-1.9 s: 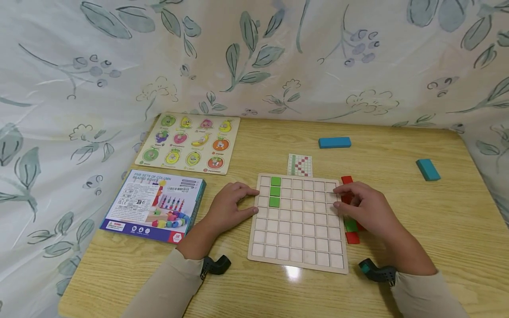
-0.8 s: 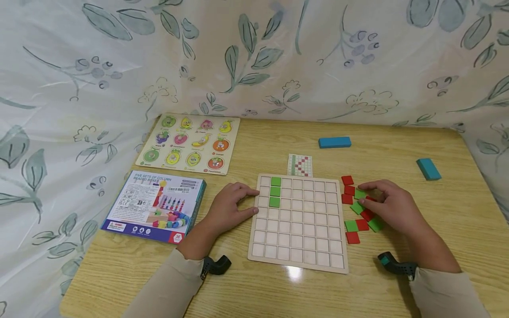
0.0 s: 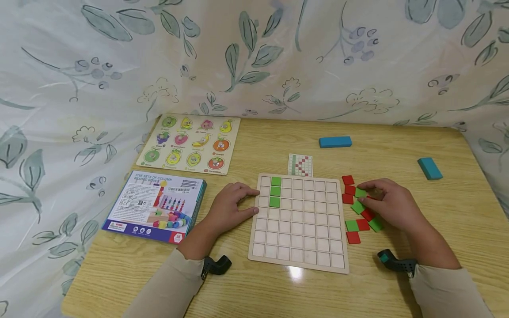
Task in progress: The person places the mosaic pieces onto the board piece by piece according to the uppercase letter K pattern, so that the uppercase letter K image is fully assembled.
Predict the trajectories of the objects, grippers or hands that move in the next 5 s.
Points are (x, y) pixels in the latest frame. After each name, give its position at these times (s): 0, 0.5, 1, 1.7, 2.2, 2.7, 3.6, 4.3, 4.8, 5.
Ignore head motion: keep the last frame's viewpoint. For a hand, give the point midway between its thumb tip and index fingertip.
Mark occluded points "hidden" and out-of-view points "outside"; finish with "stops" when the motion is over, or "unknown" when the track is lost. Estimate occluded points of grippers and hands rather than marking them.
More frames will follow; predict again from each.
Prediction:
green square mosaic tile: (360, 193) (361, 193) (361, 190) (348, 194) (336, 199) (327, 201) (304, 206) (286, 208) (276, 212) (274, 213)
right hand: (362, 194) (363, 194) (363, 192) (351, 196) (338, 200) (329, 203) (305, 209) (287, 211) (277, 215) (275, 216)

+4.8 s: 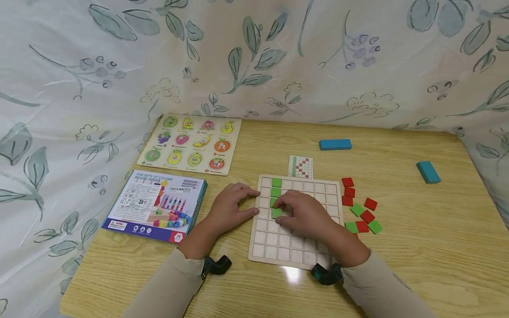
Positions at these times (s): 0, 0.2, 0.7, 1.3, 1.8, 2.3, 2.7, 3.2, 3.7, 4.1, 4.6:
right hand: (277, 216) (275, 217) (274, 217) (274, 217) (274, 217) (275, 217) (281, 216) (299, 214) (321, 214) (337, 214) (351, 213)

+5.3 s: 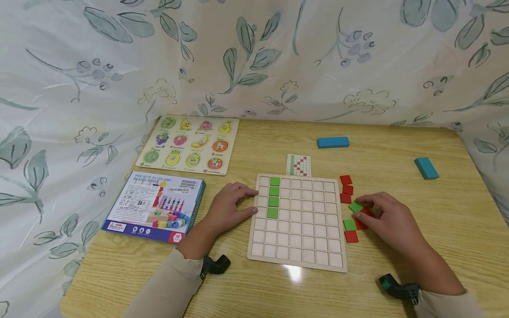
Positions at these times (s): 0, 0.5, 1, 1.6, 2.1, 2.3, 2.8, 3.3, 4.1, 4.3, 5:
green square mosaic tile: (355, 207) (355, 207) (354, 205) (352, 207) (343, 208) (340, 210) (329, 213) (318, 215) (297, 221) (291, 224) (276, 226)
right hand: (359, 210) (356, 208) (356, 207) (353, 208) (345, 210) (341, 212) (329, 215) (319, 217) (297, 224) (290, 227) (274, 228)

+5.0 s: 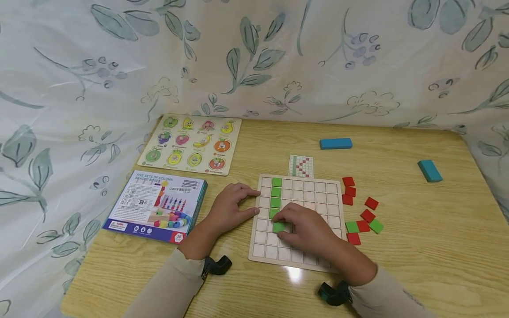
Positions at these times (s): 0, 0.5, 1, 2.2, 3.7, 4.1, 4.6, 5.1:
right hand: (277, 230) (272, 229) (272, 229) (278, 230) (321, 230) (337, 228) (358, 229) (377, 228)

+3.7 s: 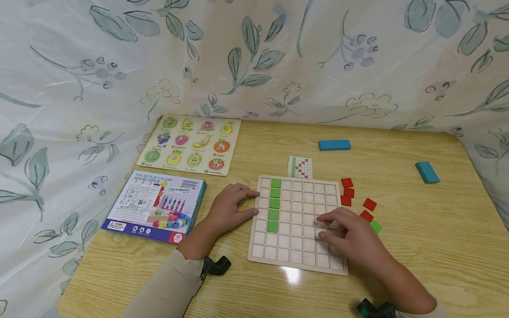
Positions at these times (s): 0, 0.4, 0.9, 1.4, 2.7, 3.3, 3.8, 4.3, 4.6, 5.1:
green square mosaic tile: (375, 226) (375, 226) (375, 226) (374, 227) (375, 226) (377, 227) (372, 228) (359, 230) (350, 230) (332, 229)
right hand: (320, 230) (336, 228) (357, 229) (375, 228) (379, 228) (380, 227) (375, 229) (362, 232) (354, 232) (334, 231)

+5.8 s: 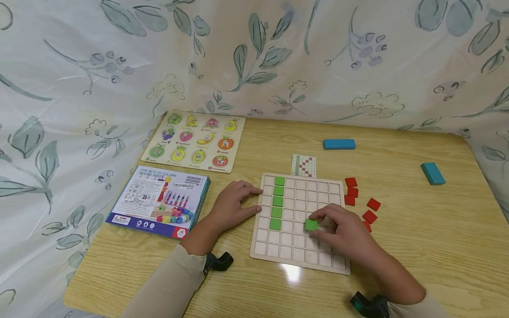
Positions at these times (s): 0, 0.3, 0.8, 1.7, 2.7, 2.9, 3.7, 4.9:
green square mosaic tile: (311, 225) (299, 226) (283, 230) (275, 237) stops
right hand: (312, 228) (301, 229) (285, 234) (277, 241) (277, 241) (282, 240) (315, 235) (352, 224)

